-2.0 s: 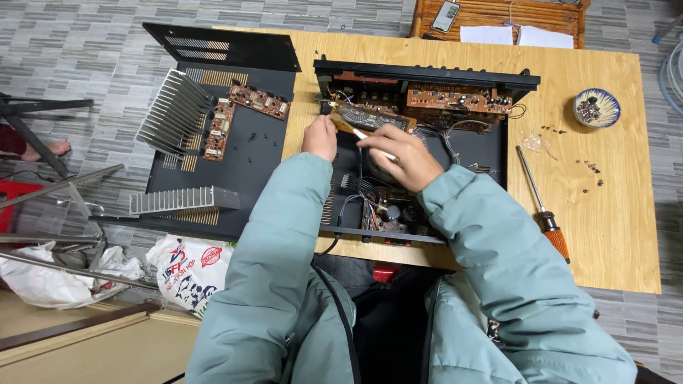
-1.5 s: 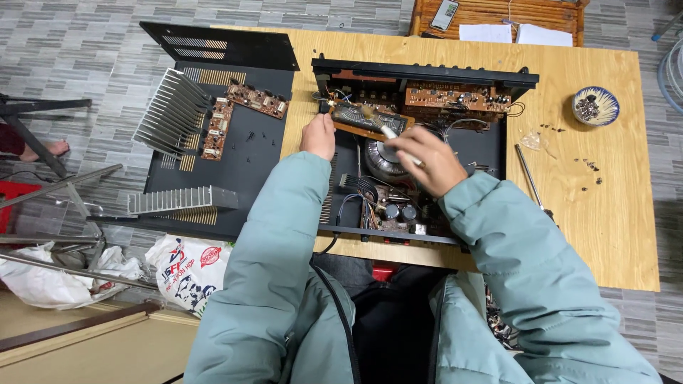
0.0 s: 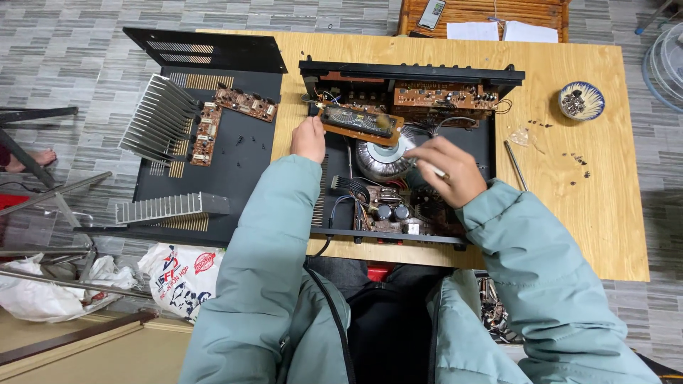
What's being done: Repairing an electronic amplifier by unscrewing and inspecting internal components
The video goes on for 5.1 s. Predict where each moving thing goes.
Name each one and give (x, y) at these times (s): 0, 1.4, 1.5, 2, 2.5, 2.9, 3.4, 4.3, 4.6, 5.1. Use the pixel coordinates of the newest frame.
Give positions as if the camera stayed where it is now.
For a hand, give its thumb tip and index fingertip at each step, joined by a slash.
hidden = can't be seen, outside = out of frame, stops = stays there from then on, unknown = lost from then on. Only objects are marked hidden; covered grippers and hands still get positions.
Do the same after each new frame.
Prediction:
small white-handled brush: (414, 155) (614, 159) (585, 179) (508, 192) stops
orange-handled screwdriver: (520, 176) (520, 176) (520, 176) (520, 176) (537, 193) (557, 202) (579, 217) (582, 206) (583, 204) (575, 211)
left hand: (314, 118)/(323, 132) (315, 114)/(318, 129) (317, 114)/(318, 126) (312, 110)/(316, 124) (309, 108)/(313, 125) (310, 109)/(311, 121) (306, 112)/(308, 117) (304, 100)/(300, 99) (312, 97)/(308, 96) (344, 83)/(353, 81)
right hand: (419, 161)/(408, 155) (626, 168)/(607, 166) (586, 189)/(580, 185) (510, 203)/(513, 187) (529, 212)/(550, 205) (545, 218)/(563, 215) (567, 232)/(582, 235) (570, 222)/(587, 224) (572, 221)/(588, 223) (564, 232)/(577, 225)

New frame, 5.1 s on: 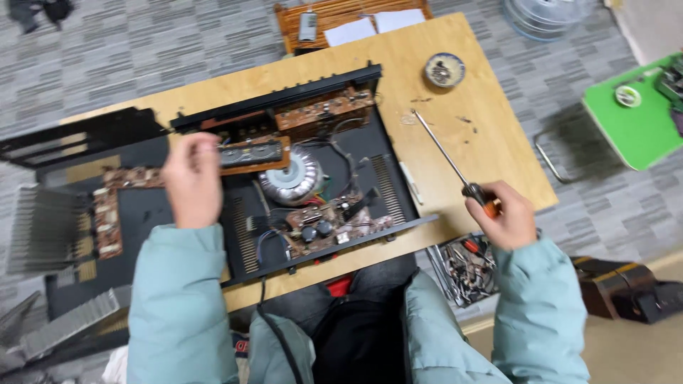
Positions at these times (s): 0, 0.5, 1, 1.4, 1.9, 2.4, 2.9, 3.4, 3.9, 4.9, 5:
orange-handled screwdriver: (464, 181) (404, 232) (474, 190) (480, 177) (483, 170) (482, 166) (470, 167) (418, 197) (347, 261) (332, 276) (330, 278)
small screw: hidden hidden hidden hidden hidden hidden hidden (355, 125) (262, 206) (253, 227) (252, 232)
left hand: (206, 145)/(215, 140) (326, 189)/(326, 176) (331, 187)/(333, 180) (426, 146)/(428, 144) (426, 137)/(431, 135) (426, 138)/(431, 137) (428, 106)/(434, 88) (355, 129)/(361, 122) (252, 207)/(264, 199) (242, 225)/(259, 220) (240, 227)/(263, 226)
right hand: (467, 200)/(475, 190) (431, 249)/(432, 234) (478, 212)/(488, 203) (476, 194)/(482, 194) (475, 192)/(479, 194) (475, 189)/(478, 193) (473, 193)/(473, 194) (437, 222)/(433, 214) (392, 272)/(389, 257) (376, 285)/(374, 271) (374, 287)/(374, 272)

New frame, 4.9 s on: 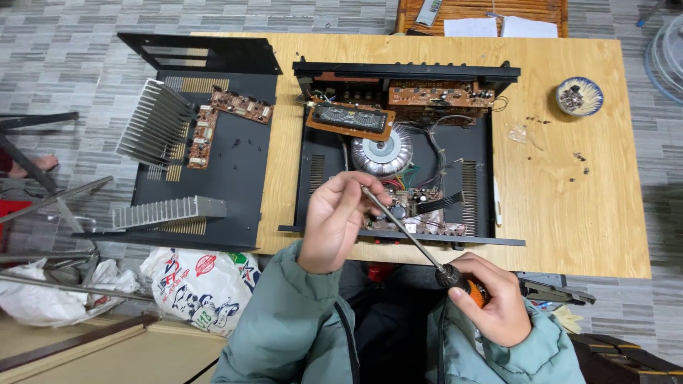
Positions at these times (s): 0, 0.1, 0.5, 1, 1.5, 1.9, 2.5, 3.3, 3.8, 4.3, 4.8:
orange-handled screwdriver: (435, 262) (435, 263) (434, 266) (451, 256) (467, 183) (462, 175) stops
circuit board with glass display: (350, 119) (350, 119) (350, 119) (350, 119) (347, 120) (347, 117) (342, 103) (344, 93) (344, 96) (346, 91) (345, 88)
small screw: (364, 189) (364, 193) (360, 203) (401, 139) (435, 88) (428, 76) (426, 80) (433, 81) stops
left hand: (356, 183)/(371, 184) (358, 184)/(374, 191) (358, 196)/(362, 202) (370, 168)/(391, 146) (341, 135)/(331, 154) (336, 124)/(330, 132) (328, 103)/(328, 104) (337, 76)/(336, 101) (321, 82)/(336, 95) (337, 79)/(337, 91) (339, 77)/(337, 96)
right hand: (452, 287)/(450, 273) (451, 288)/(451, 274) (453, 288)/(456, 275) (465, 279)/(467, 264) (475, 209)/(475, 200) (469, 195)/(469, 191) stops

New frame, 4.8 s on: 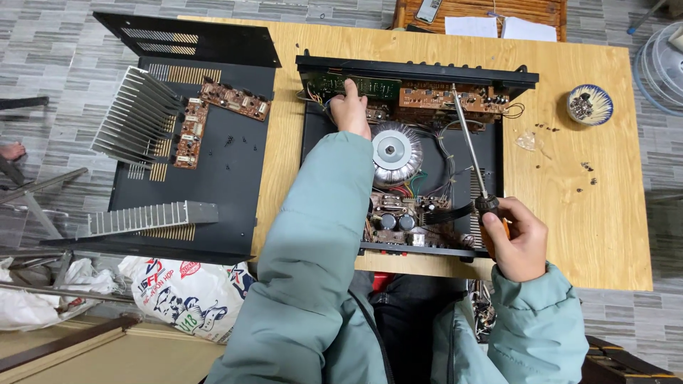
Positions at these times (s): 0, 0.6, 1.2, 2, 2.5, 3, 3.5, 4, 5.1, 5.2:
orange-handled screwdriver: (482, 189) (481, 188) (480, 189) (471, 190) (467, 189) (451, 179) (429, 170) (422, 163) (415, 157) (415, 158)
small screw: (454, 85) (450, 85) (448, 88) (433, 104) (427, 110) (438, 91) (404, 89) (408, 83) (403, 81) (403, 82)
left hand: (346, 77)/(341, 96) (352, 78)/(343, 98) (353, 77)/(354, 94) (362, 75)/(345, 94) (361, 77)/(351, 94) (361, 77)/(357, 99) (362, 77)/(362, 96) (361, 77)/(355, 89) stops
right hand: (490, 212)/(488, 205) (489, 211)/(486, 204) (486, 214)/(487, 207) (479, 216)/(476, 209) (479, 213)/(482, 192) (455, 208)/(447, 193) (422, 239)/(424, 186) (402, 219)/(412, 177) (395, 212)/(405, 174) (402, 202)/(417, 171)

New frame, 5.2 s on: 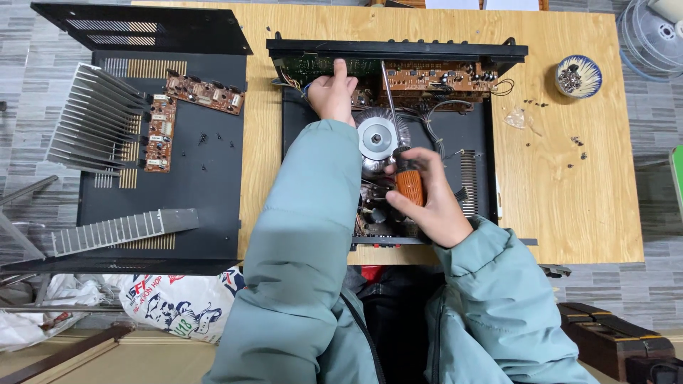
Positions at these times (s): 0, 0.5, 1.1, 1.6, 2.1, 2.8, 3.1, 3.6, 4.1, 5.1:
right hand: (390, 193)/(404, 159) (398, 175)/(396, 170) (398, 169)/(391, 173) (398, 164)/(392, 172) (401, 163)/(387, 169) (399, 165)/(393, 172) (408, 161)/(380, 167) (401, 161)/(372, 167) (400, 158)/(378, 162) (394, 157)/(391, 166)

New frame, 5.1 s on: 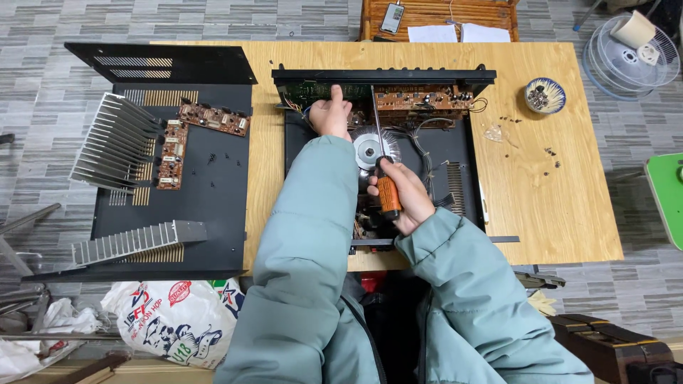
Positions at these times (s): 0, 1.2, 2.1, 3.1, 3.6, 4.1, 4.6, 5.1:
right hand: (382, 161)/(380, 170) (382, 156)/(370, 164) (378, 162)/(369, 171) (385, 154)/(363, 164) (383, 152)/(362, 168) (380, 160)/(372, 166) (389, 152)/(374, 168) (379, 155)/(361, 169)

